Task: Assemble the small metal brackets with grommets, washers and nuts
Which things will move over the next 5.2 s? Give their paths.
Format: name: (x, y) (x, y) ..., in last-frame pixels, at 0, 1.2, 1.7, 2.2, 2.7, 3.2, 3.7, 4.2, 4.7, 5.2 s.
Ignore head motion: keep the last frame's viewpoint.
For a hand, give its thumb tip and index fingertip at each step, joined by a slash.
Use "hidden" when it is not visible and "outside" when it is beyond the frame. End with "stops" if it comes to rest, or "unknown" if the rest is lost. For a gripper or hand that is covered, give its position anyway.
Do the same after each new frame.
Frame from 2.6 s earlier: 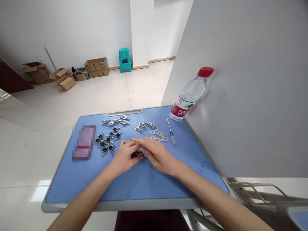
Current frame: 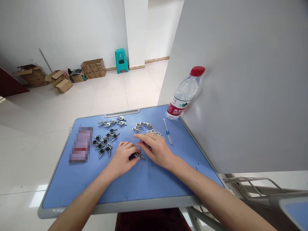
right hand: (140, 143)/(133, 138) (138, 139)/(135, 133) (139, 143)/(132, 144) (138, 145)/(133, 147) (142, 146)/(135, 145) (143, 146)/(135, 142) (143, 147)/(135, 146) (138, 148)/(136, 145) (140, 147)/(134, 145) (142, 143)/(138, 139)

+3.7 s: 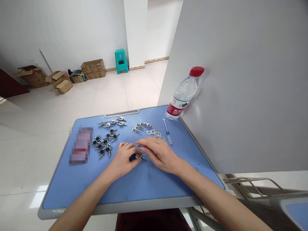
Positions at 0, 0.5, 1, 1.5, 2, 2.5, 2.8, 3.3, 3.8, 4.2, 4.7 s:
small screwdriver with blue handle: (141, 147) (143, 147) (138, 147) (145, 143) (146, 142) (147, 152) (152, 163) (153, 163) (153, 165) (154, 158) (143, 143)
right hand: (143, 147)/(135, 146) (138, 149)/(136, 145) (140, 147)/(133, 145) (142, 143)/(137, 139) (145, 143)/(140, 138) (143, 151)/(140, 149) (145, 155)/(146, 159) (144, 154)/(143, 157) (144, 153)/(144, 157) (144, 149)/(142, 151) (146, 141)/(139, 133)

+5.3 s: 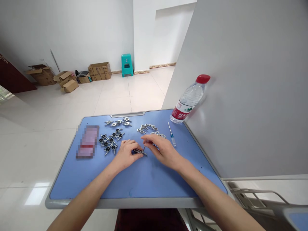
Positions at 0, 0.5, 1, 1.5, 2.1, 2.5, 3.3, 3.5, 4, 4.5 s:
right hand: (148, 143)/(141, 139) (146, 141)/(141, 138) (145, 141)/(139, 139) (146, 139)/(140, 136) (146, 141)/(137, 134) (145, 142)/(136, 134) (144, 140)/(140, 138) (143, 141)/(139, 138) (144, 140)/(138, 136) (143, 141)/(139, 140)

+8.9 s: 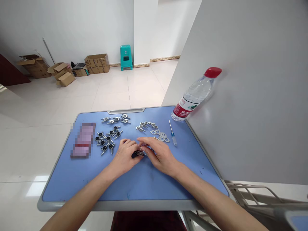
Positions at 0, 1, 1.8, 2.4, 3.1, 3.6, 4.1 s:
small screwdriver with blue handle: (142, 147) hidden (149, 141) stops
right hand: (144, 147)/(137, 141) (142, 147)/(132, 142) (152, 142)/(141, 135) (150, 144)/(139, 139) (143, 143)/(143, 143) (143, 142)/(146, 144) (142, 143)/(143, 143)

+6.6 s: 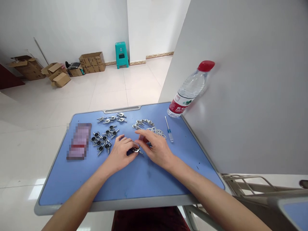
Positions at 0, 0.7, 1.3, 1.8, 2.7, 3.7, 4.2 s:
small screwdriver with blue handle: (141, 139) (142, 137) (137, 137) (138, 137) (142, 137) (146, 149) (146, 148)
right hand: (139, 139)/(134, 134) (140, 134)/(136, 131) (135, 134)/(130, 134) (136, 134)/(132, 129) (137, 137)/(136, 134) (144, 151)/(142, 152) (144, 148)/(144, 152)

